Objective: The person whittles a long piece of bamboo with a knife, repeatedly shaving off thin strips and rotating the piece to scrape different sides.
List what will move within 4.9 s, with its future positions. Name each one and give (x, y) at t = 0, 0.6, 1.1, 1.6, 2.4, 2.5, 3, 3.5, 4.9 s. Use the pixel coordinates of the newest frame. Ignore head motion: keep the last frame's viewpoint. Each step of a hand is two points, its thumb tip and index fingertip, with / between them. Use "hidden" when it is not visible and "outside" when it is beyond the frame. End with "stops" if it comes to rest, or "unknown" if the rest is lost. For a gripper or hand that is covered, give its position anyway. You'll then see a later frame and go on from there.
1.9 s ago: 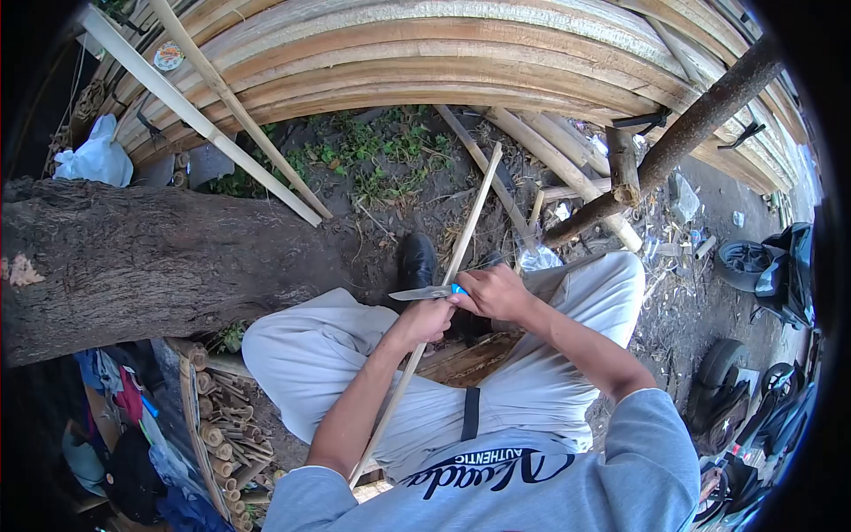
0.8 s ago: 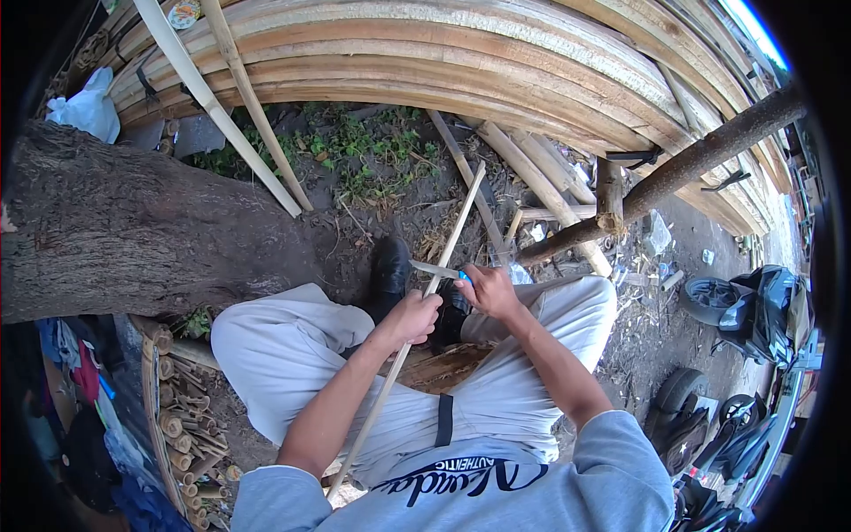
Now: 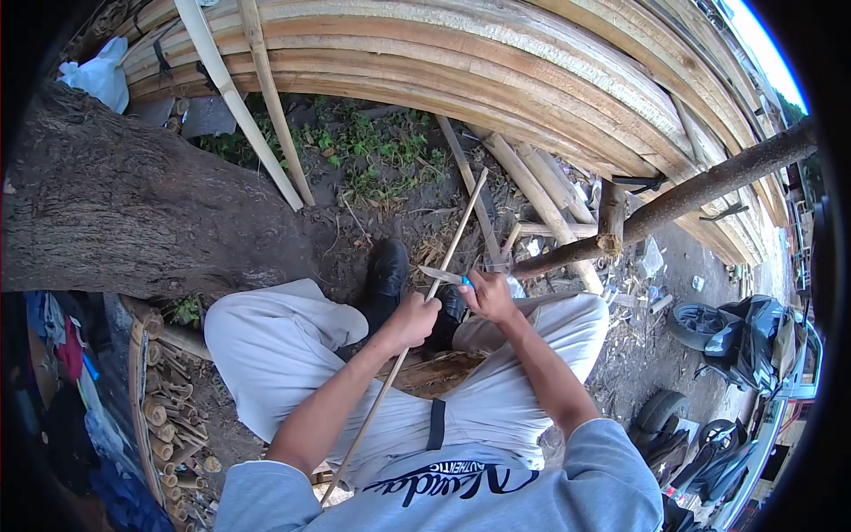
long split bamboo strip: (428, 298) (434, 306) (445, 307) (449, 305) (444, 299) (440, 297) (425, 292) (431, 298) (422, 295)
knife with blue handle: (460, 279) (510, 228) (492, 254) (519, 235) (502, 236) (495, 249) (436, 286) (479, 249) (451, 281)
left hand: (434, 300)/(425, 322) (444, 314)/(432, 323) (457, 314)/(446, 328) (448, 324)/(447, 339) (456, 319)/(455, 318) (454, 314)/(451, 311) (438, 292)/(431, 304) (442, 303)/(447, 315) (429, 302)/(421, 306)
right hand: (461, 281)/(475, 281) (512, 227)/(503, 246) (470, 251)/(478, 274) (510, 223)/(510, 249) (495, 242)/(478, 262) (501, 250)/(479, 271) (439, 294)/(452, 295) (478, 258)/(494, 263) (455, 289)/(467, 294)

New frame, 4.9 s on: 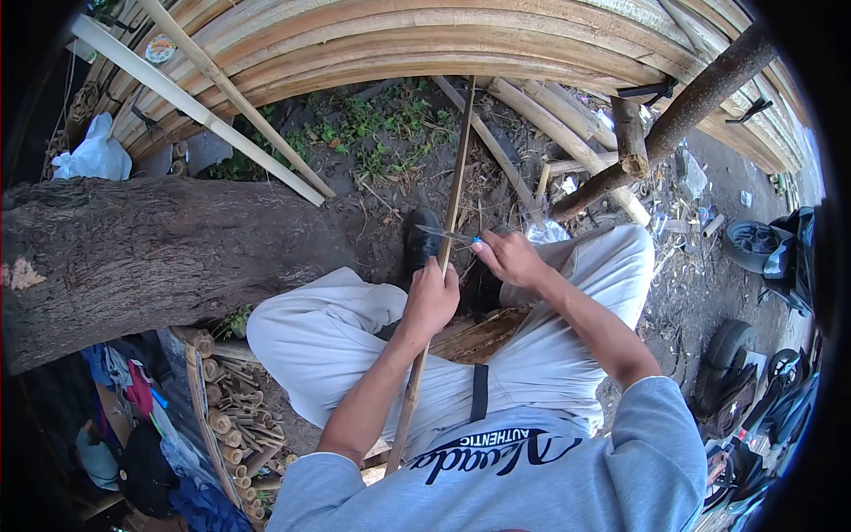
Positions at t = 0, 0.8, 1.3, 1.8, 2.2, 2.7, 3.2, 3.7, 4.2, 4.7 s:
long split bamboo strip: (443, 259) (446, 262) (441, 263) (442, 264) (437, 261) (448, 271) (448, 267) (455, 276) (461, 272) (481, 273)
knife with blue handle: (469, 239) (519, 169) (451, 249) (532, 163) (458, 243) (539, 165) (475, 236) (537, 182) (554, 184) (559, 154)
left hand: (450, 265)/(445, 271) (451, 273)/(446, 273) (452, 260)/(445, 260) (449, 265)/(447, 263) (444, 262)/(439, 262) (453, 281)/(449, 281) (456, 272)/(448, 283) (466, 285)/(459, 292) (473, 287)/(464, 302) (483, 302)/(474, 310)
right hand: (474, 246)/(490, 249) (514, 175)/(528, 184) (455, 260)/(478, 251) (531, 164)/(542, 178) (464, 251)/(488, 246) (536, 156)/(546, 176) (478, 242)/(495, 236) (535, 172)/(535, 189) (551, 176)/(550, 191) (542, 154)/(538, 172)

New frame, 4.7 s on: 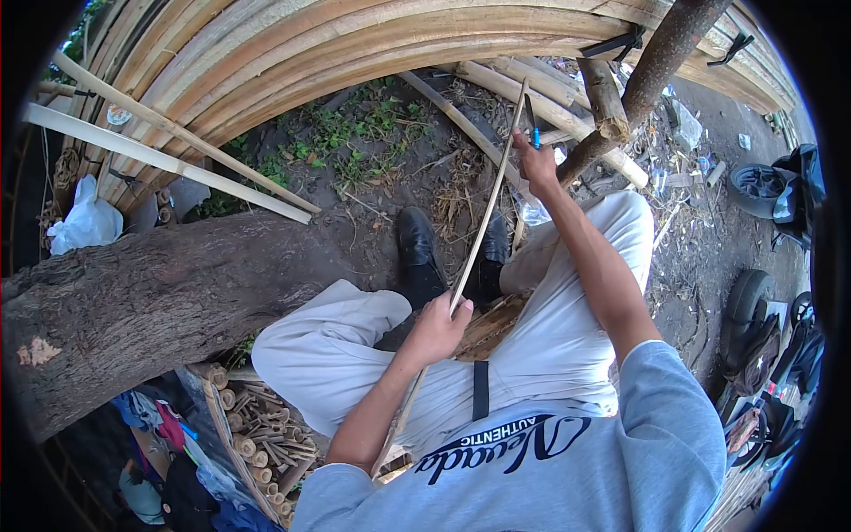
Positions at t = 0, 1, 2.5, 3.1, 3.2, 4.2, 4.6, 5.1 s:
long split bamboo strip: (467, 270) (467, 263) (437, 270) (453, 288) (459, 283) (443, 285) (430, 283) (435, 289)
knife with blue handle: (533, 129) (531, 125) (447, 272) (539, 156) (532, 159) (528, 150) (460, 276) (519, 162)
left hand: (469, 302)/(463, 310) (471, 302)/(461, 308) (443, 284)/(453, 290) (461, 287)/(467, 301) (465, 285)/(472, 298) (448, 293)/(438, 293) (442, 286)/(435, 286) (443, 292)/(433, 294)
right hand: (515, 133)/(515, 152) (513, 138)/(517, 151) (451, 284)/(470, 278) (523, 159)/(542, 173) (531, 158)/(542, 177) (522, 151)/(531, 168) (462, 286)/(480, 284) (514, 166)/(533, 178)

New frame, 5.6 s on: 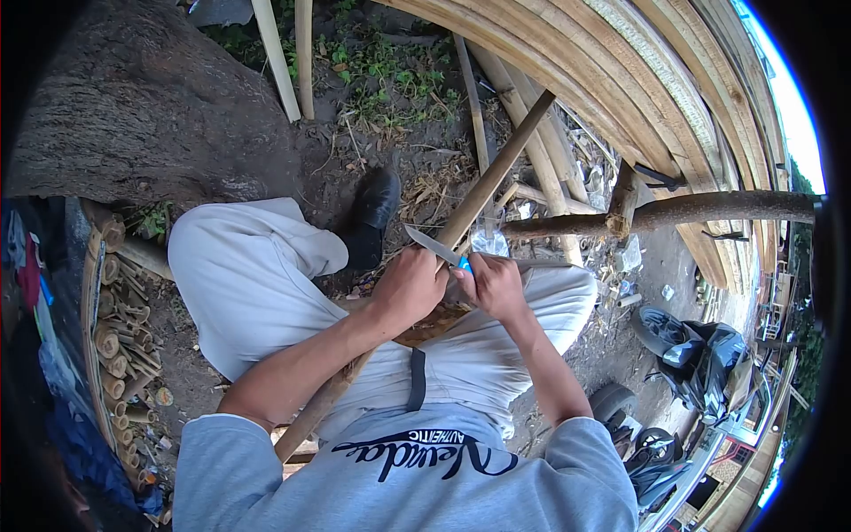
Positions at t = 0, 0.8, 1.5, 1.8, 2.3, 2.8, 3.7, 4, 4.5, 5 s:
long split bamboo strip: (431, 258) (430, 261) (435, 265) (436, 263) (435, 277) (426, 255) stops
knife with blue handle: (457, 261) (468, 261) (562, 195) (461, 263) (543, 200) (504, 219) (466, 252) (473, 267) (482, 236) (501, 223)
left hand: (446, 268)/(433, 263) (457, 268)/(452, 262) (464, 276)/(449, 279) (466, 278)/(457, 279) (454, 292)/(446, 285) (438, 267)/(426, 259) (438, 262)/(424, 250) (441, 260)/(425, 247) (439, 265)/(426, 246) (427, 206)/(446, 242)
right hand: (452, 271)/(475, 274) (465, 271)/(480, 275) (555, 195)/(549, 211) (461, 272)/(474, 280) (542, 196)/(546, 215) (520, 221)/(506, 241) (478, 246)/(469, 270) (481, 258)/(470, 282) (461, 244)/(460, 247) (484, 227)/(476, 229)

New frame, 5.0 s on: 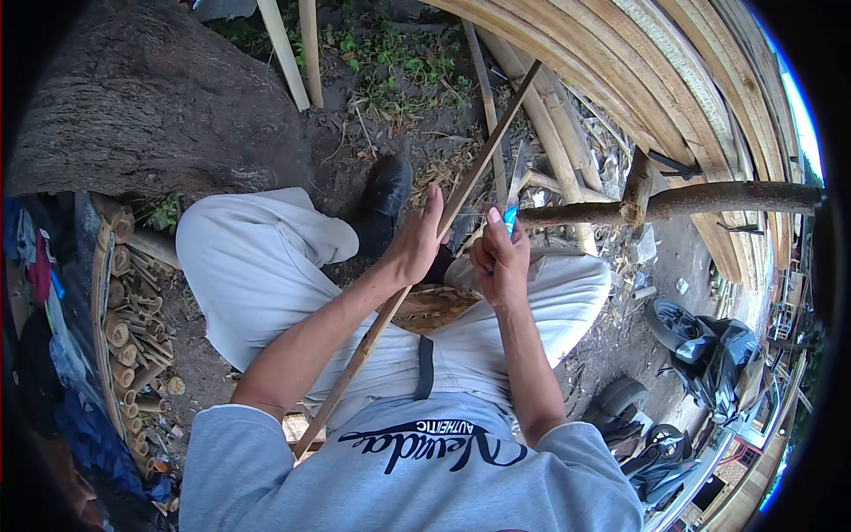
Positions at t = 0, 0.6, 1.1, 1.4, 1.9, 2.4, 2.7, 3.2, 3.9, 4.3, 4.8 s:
long split bamboo strip: (436, 239) (418, 241) (412, 235) (435, 237) (430, 242) (428, 242) (431, 241) (436, 237) (438, 235) (430, 239) (441, 237)
knife with blue handle: (511, 207) (540, 202) (487, 158) (515, 167) (491, 236) (512, 215) (526, 203) (485, 220) (456, 237) (536, 192) (460, 240)
left hand: (435, 191)/(455, 227) (394, 164)/(452, 204) (433, 167)/(460, 208) (466, 237)/(466, 239) (411, 172)/(465, 221) (390, 173)/(459, 217) (394, 171)/(458, 218) (450, 246)/(451, 244) (446, 239)/(440, 248) (439, 242)/(429, 253) (454, 240)/(457, 266)
right hand: (494, 212)/(486, 215) (522, 209)/(509, 215) (469, 164)/(475, 178) (498, 164)/(497, 179) (495, 249)/(504, 241) (517, 224)/(525, 222) (527, 210)/(535, 210) (491, 227)/(492, 239) (456, 249)/(480, 244) (539, 187)/(531, 206) (464, 247)/(487, 248)

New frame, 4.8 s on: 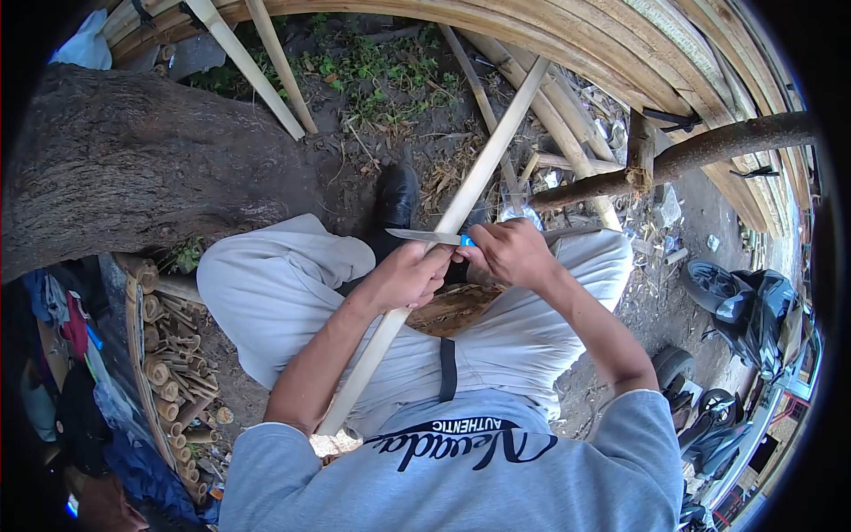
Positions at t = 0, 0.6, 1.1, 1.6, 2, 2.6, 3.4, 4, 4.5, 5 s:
knife with blue handle: (459, 239) (539, 173) (442, 234) (461, 217) (511, 171) (445, 230) (447, 232) (448, 229) (488, 176) (486, 176)
left hand: (450, 242)/(460, 266) (441, 249)/(444, 266) (433, 242)/(433, 257) (437, 242)/(433, 253) (436, 234)/(436, 251) (440, 243)/(441, 257) (441, 236)/(448, 254) (439, 241)/(438, 258) stops
right hand: (464, 246)/(488, 243) (538, 169)/(543, 184) (450, 241)/(466, 246) (456, 237)/(474, 224) (514, 169)/(514, 186) (448, 236)/(460, 231) (456, 237)/(464, 243) (448, 237)/(463, 227) (491, 182)/(503, 187) (493, 177)/(497, 186)

